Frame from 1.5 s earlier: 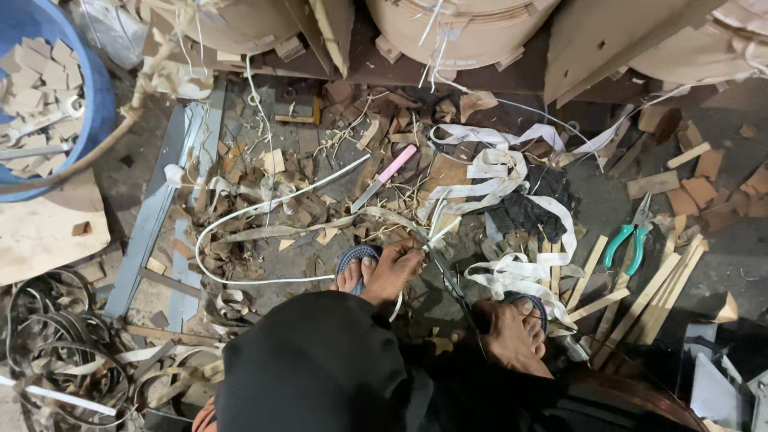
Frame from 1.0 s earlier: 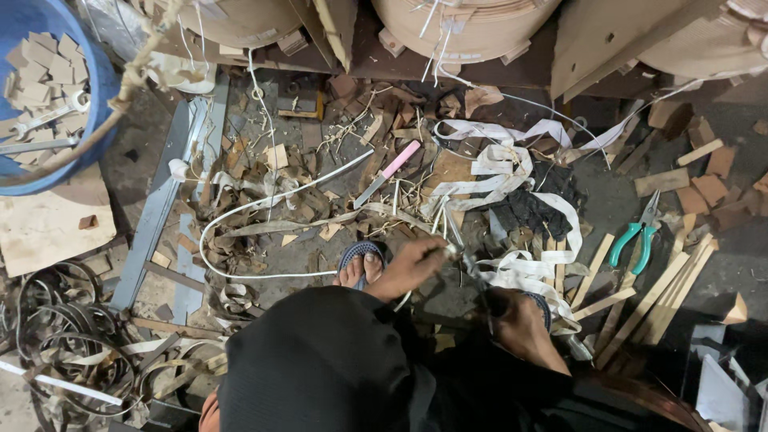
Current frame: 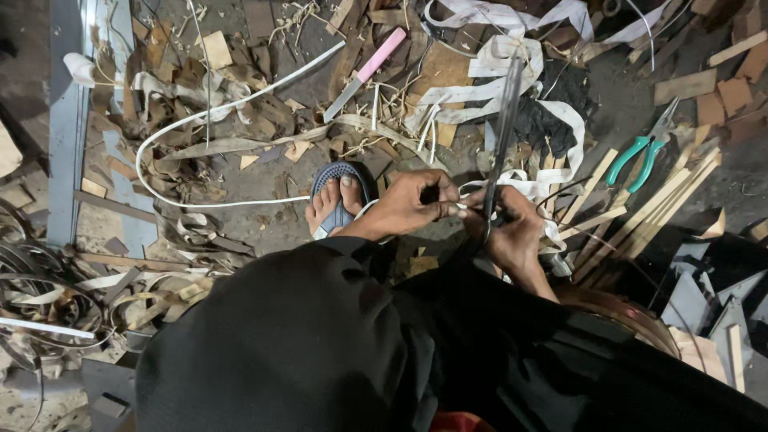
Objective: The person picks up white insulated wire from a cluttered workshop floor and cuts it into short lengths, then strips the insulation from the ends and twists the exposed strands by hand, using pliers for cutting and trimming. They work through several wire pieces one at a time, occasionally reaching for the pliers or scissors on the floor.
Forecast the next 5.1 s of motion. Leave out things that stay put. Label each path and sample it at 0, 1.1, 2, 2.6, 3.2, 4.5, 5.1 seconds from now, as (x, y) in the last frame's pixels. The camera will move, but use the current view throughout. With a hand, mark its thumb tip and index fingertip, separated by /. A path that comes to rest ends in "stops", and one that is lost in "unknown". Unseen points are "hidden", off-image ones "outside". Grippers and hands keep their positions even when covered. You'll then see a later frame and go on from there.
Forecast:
black-handled scissors: (497, 168) (527, 144) (500, 130) stops
curved length of white wire sleeving: (366, 209) (218, 126) stops
short white sleeve piece: hidden hidden outside outside outside (480, 14) outside
left hand: (451, 209)/(451, 198) (410, 157)/(411, 151) outside outside outside outside outside
right hand: (462, 213)/(474, 199) (514, 213)/(507, 181) outside outside outside outside outside

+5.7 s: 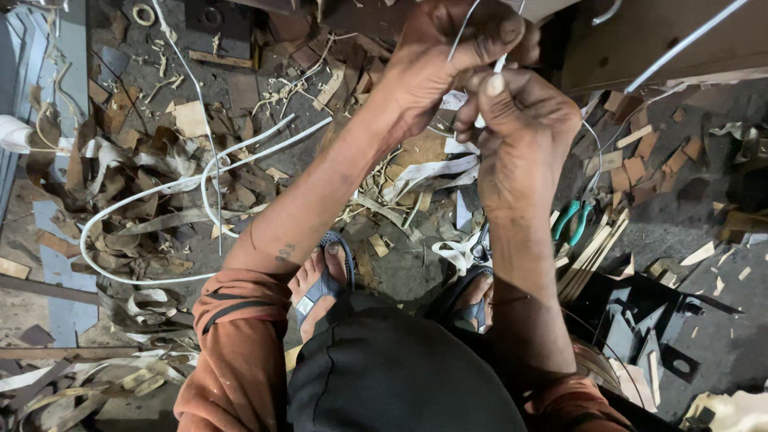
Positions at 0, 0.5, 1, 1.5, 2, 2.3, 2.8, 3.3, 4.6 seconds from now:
short white sleeve piece: (491, 90) (493, 80) (502, 66) hidden hidden hidden hidden hidden hidden
short white sleeve piece: (412, 212) (412, 212) (412, 212) (412, 212) (404, 168) (398, 133) (411, 113) (409, 107) (451, 50)
thin white coil lead wires: (514, 26) hidden hidden hidden hidden (426, 43) (425, 38) (433, 30) (454, 26)
left hand: (505, 37)/(513, 21) (504, 24)/(513, 32) (445, 31)/(442, 41) unknown
right hand: (494, 68)/(477, 77) (516, 42)/(485, 66) (549, 13)/(502, 34) unknown

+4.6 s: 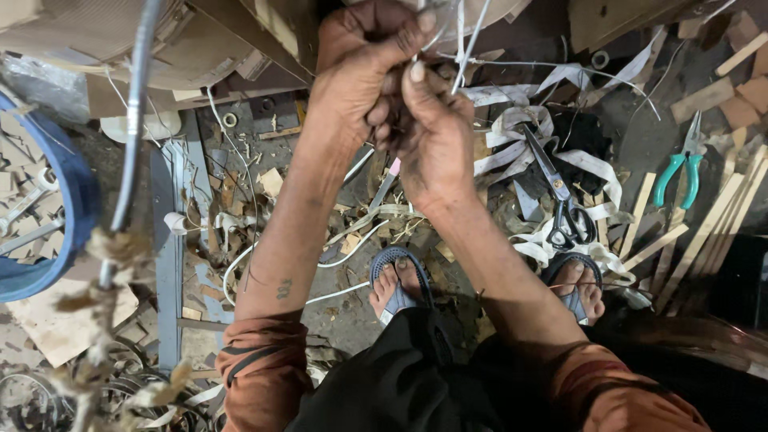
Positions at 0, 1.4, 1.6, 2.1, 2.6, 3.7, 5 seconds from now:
thin white coil lead wires: (432, 36) (411, 52) (430, 47) (428, 32) (430, 29) (435, 37) hidden
left hand: (426, 16)/(422, 39) (390, 36)/(387, 38) (415, 54)/(414, 31) (378, 64)/(425, 21) (403, 36)/(433, 11) (425, 39)/(439, 19) unknown
right hand: (416, 68)/(392, 86) (452, 75)/(421, 89) (466, 67)/(451, 76) (440, 65)/(440, 51) (431, 58)/(439, 48) (425, 67)/(451, 53) unknown

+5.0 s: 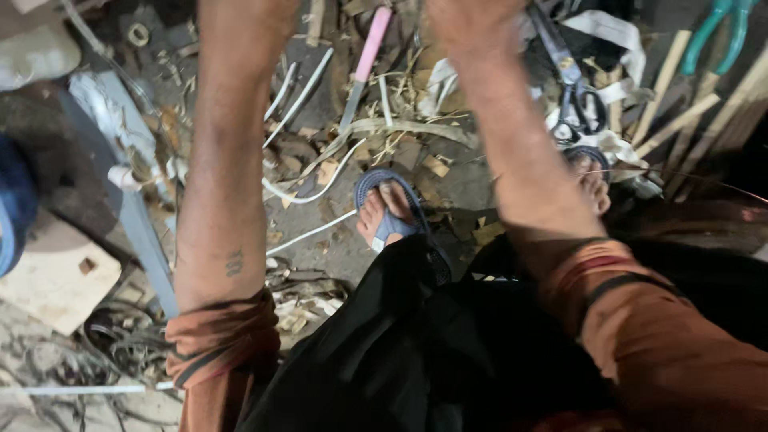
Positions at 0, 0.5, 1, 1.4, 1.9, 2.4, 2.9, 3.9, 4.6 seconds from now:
teal-handled pliers: (724, 24) (724, 24) (724, 24) (724, 24) (724, 24) (724, 24) outside (590, 149) outside

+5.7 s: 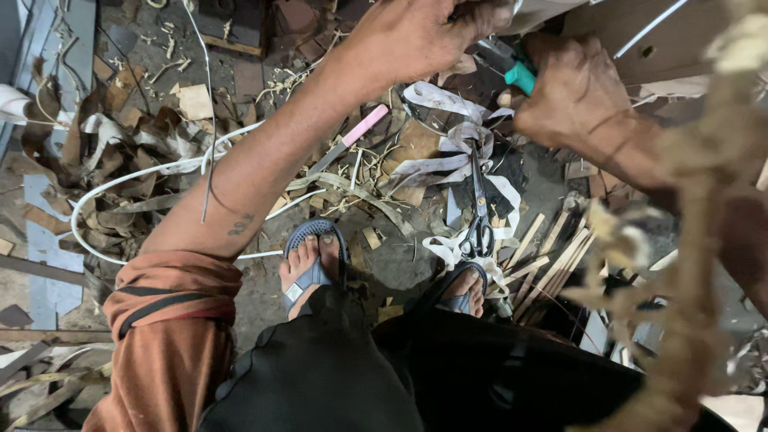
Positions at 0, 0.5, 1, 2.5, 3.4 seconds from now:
teal-handled pliers: (510, 67) (474, 189) (490, 148) (483, 83) (466, 120)
left hand: (495, 24)/outside (482, 57)/outside unknown
right hand: (517, 92)/(543, 80) (468, 219)/(449, 191) (489, 203)/(467, 165) (470, 95)/(522, 71) (430, 185)/(432, 144)

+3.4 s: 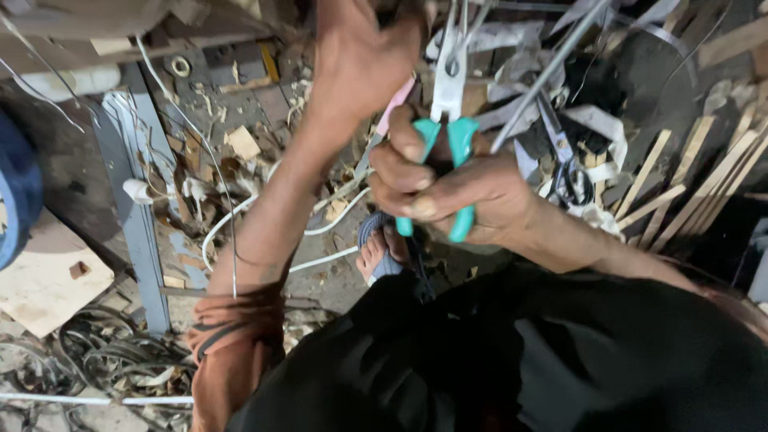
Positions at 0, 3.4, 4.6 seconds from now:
teal-handled pliers: (444, 130) (503, 52) outside
right hand: (428, 209)/(420, 160) (499, 76)/(479, 51) (476, 34)/outside

